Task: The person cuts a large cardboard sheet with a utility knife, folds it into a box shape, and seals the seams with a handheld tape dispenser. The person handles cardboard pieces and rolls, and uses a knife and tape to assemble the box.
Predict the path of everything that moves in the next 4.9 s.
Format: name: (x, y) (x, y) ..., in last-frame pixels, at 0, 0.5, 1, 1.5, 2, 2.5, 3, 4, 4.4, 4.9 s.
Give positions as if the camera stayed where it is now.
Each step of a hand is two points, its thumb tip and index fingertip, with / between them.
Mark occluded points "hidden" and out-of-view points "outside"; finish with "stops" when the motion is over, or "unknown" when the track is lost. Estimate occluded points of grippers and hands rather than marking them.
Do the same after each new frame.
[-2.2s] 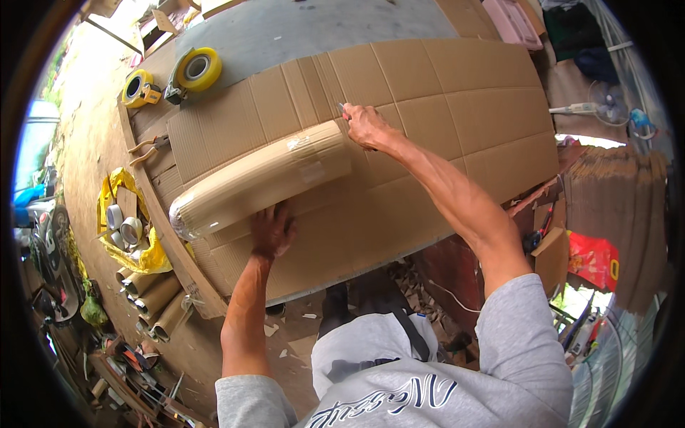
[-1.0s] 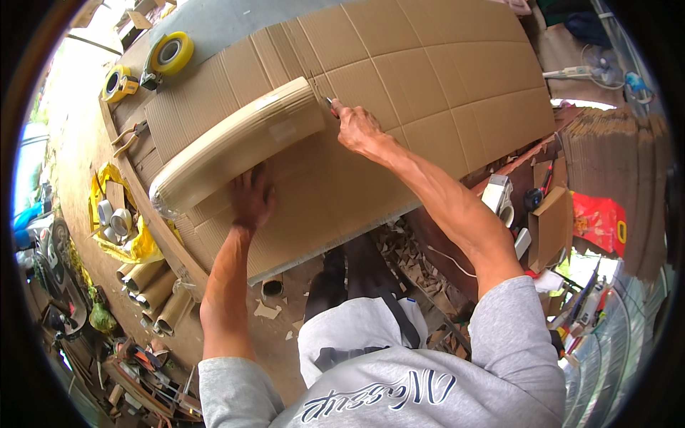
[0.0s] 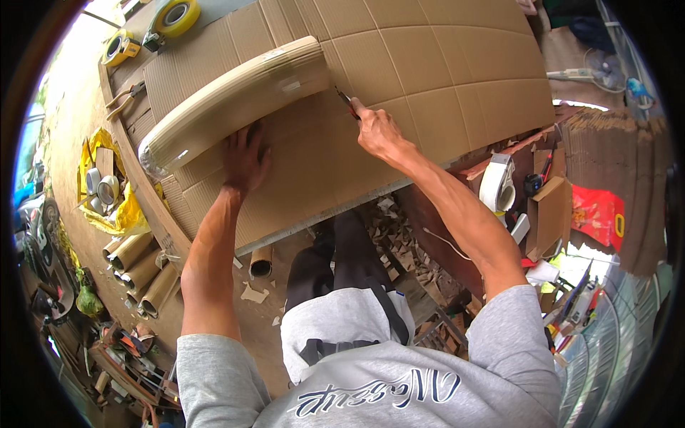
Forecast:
rolled cardboard tube: (232, 103) (232, 103) (232, 103) (232, 103) (232, 103) (232, 103) (232, 103) (87, 219) (96, 207) (105, 198)
large creased cardboard sheet: (359, 86) (359, 86) (359, 86) (359, 86) (359, 86) (359, 86) (359, 86) (359, 86) (359, 86) (370, 68)
red and black utility knife: (349, 104) (358, 119) (364, 136) (366, 140) (371, 162) (377, 182) (439, 270) (396, 160) (406, 159) (437, 148)
left hand: (267, 150)/(262, 121) (268, 149)/(265, 119) (268, 147)/(264, 119) (268, 146)/(264, 119) (267, 146)/(264, 119) (266, 145)/(263, 119) (277, 161)/(280, 138) (139, 207)/(113, 209) (179, 189)/(154, 192) (191, 182)/(164, 194)
right hand: (365, 121)/(356, 100) (371, 139)/(366, 118) (376, 158)/(373, 134) (378, 164)/(375, 140) (387, 187)/(382, 160) (393, 210)/(387, 183) (438, 280)/(438, 268) (380, 176)/(388, 175) (386, 169)/(395, 168) (414, 153)/(423, 152)

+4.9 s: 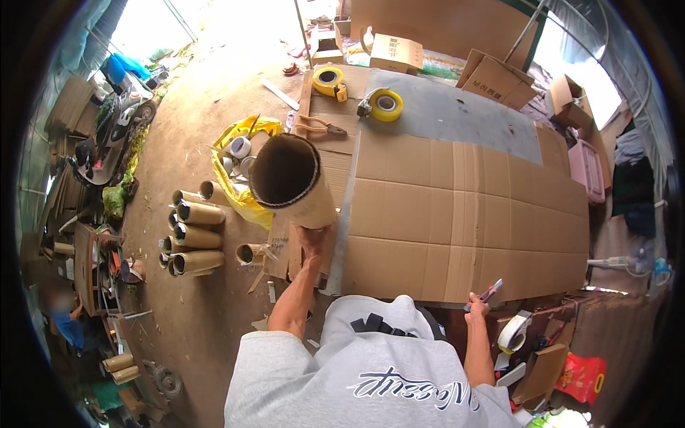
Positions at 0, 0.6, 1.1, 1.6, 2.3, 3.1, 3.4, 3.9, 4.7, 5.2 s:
large creased cardboard sheet: (471, 221) (474, 229) (469, 230) (478, 231) (487, 227) (479, 217) (479, 219) (483, 216) (485, 223) (485, 225)
red and black utility knife: (485, 295) (478, 295) (481, 328) (503, 356) (524, 376) (505, 175) (494, 159) (496, 146) (513, 178) (513, 199)
left hand: (331, 222)/(305, 213) (336, 244)/(320, 238) (336, 237)/(321, 230) (334, 232)/(323, 226) (441, 180)/(448, 169) (476, 140)/(475, 141) (478, 139)/(477, 132) (484, 140)/(483, 134) (499, 149)/(491, 147) (498, 148)/(489, 148)
right hand: (470, 292)/(476, 294) (466, 294)/(470, 297) (475, 330)/(477, 338) (498, 371)/(502, 371) (520, 376)/(521, 375) (507, 188)/(509, 176) (500, 171)/(503, 156) (503, 156)/(502, 157) (514, 175)/(515, 184) (518, 199)/(518, 205)

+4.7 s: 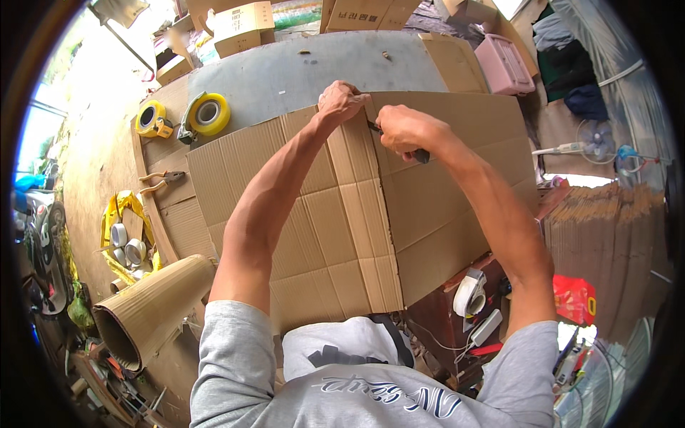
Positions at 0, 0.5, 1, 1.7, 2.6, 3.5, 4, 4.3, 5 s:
large creased cardboard sheet: (385, 193) (386, 195) (383, 202) (381, 198) (377, 198) (376, 196) (377, 197) (375, 200) (373, 211)
red and black utility knife: (394, 139) (402, 169) (392, 189) (394, 230) (394, 245) (391, 245) (404, 251) (404, 274) (392, 283)
left hand: (367, 97)/(357, 98) (365, 97)/(355, 99) (361, 95)/(353, 96) (356, 96)/(350, 97) (351, 94)/(348, 95) (354, 92)/(347, 92) (352, 93)/(345, 92) stops
right hand: (392, 138)/(398, 149) (409, 168)/(411, 176) (402, 191)/(399, 190) (410, 249)/(401, 234) (411, 263)/(404, 252) (409, 259)/(400, 245) (420, 268)/(413, 259) (413, 292)/(412, 273) (398, 299)/(398, 276)

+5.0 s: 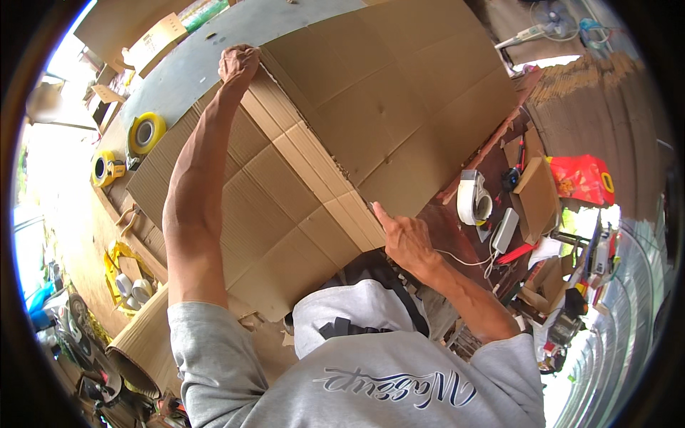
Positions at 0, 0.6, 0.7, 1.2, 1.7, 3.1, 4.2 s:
large creased cardboard sheet: (334, 148) (333, 151) (333, 153) (333, 152) (328, 154) (326, 162) (355, 134)
red and black utility knife: (376, 212) (372, 212) (379, 225) (390, 239) (399, 249) (418, 273) (416, 191)
left hand: (260, 48)/(256, 51) (255, 51)/(254, 52) (253, 51)/(251, 52) (254, 48)/(250, 50) (252, 54)/(246, 56) (243, 57)/(239, 60) (289, 201)/(271, 180)
right hand: (389, 227)/(380, 203) (389, 237)/(380, 212) (395, 247)/(386, 223) (412, 260)/(400, 238) (414, 269)/(414, 243) (423, 287)/(422, 276) (395, 199)/(405, 199)

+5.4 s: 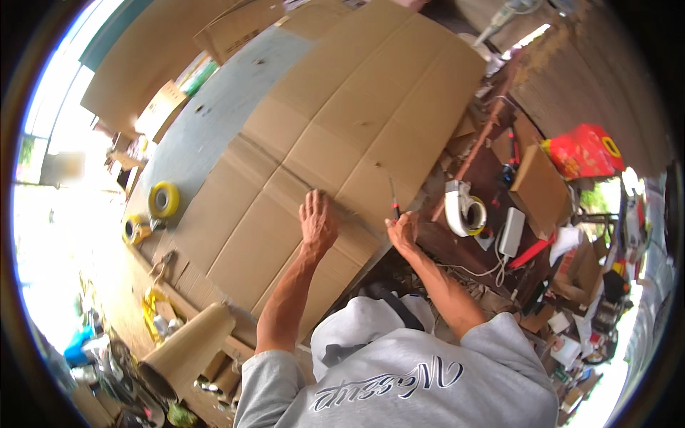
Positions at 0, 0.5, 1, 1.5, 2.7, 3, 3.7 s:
rolled cardboard tube: (187, 350) (187, 350) (187, 350) (187, 350) (229, 271) (229, 269) (240, 265)
large creased cardboard sheet: (359, 118) (364, 102) stops
smaller creased cardboard piece: (268, 235) (273, 246) (266, 247) (263, 249) (281, 273) stops
red and black utility knife: (395, 205) (488, 204) hidden hidden hidden hidden hidden
left hand: (332, 220)/(322, 197) (341, 249)/(339, 224) (320, 302)/(309, 281) (319, 328)/(298, 309) (234, 299)/(213, 302) (228, 299)/(221, 290) (223, 287)/(218, 278)
right hand: (384, 222)/(398, 219) (483, 213)/(490, 210) (366, 225)/(367, 209) (349, 205)/(354, 211) (274, 252)/(270, 228) (291, 196)/(302, 182) (315, 200)/(331, 189)

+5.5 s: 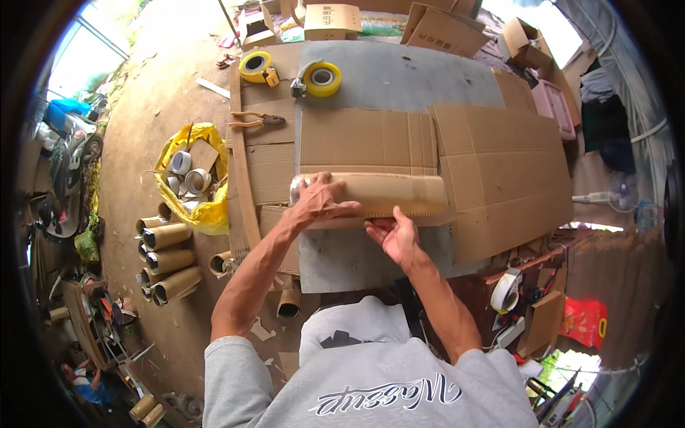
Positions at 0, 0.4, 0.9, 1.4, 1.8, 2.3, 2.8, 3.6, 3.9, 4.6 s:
rolled cardboard tube: (370, 196) (363, 191) (366, 206) (342, 222) (291, 235) (299, 228) hidden hidden hidden hidden
smaller creased cardboard piece: (369, 155) (363, 159) (361, 166) (376, 216) (365, 228) (372, 227) (373, 231) (374, 232) (371, 232) (378, 231)
left hand: (354, 210)/(341, 184) (335, 216)/(345, 187) (340, 232)/(346, 203) (338, 252)/(338, 236) (344, 236)/(344, 227) (297, 224)/(286, 206) (276, 205)/(289, 196) (267, 206)/(282, 200) (274, 217)/(273, 197) (330, 239)/(337, 222)
right hand: (398, 206)/(378, 212) (390, 159)/(391, 165) (375, 132)/(375, 115) (355, 226)/(355, 205) (373, 244)/(362, 214) (371, 242)/(362, 220) (373, 243)/(359, 222) (369, 241)/(358, 220) (366, 241)/(356, 220) (403, 240)/(406, 232)

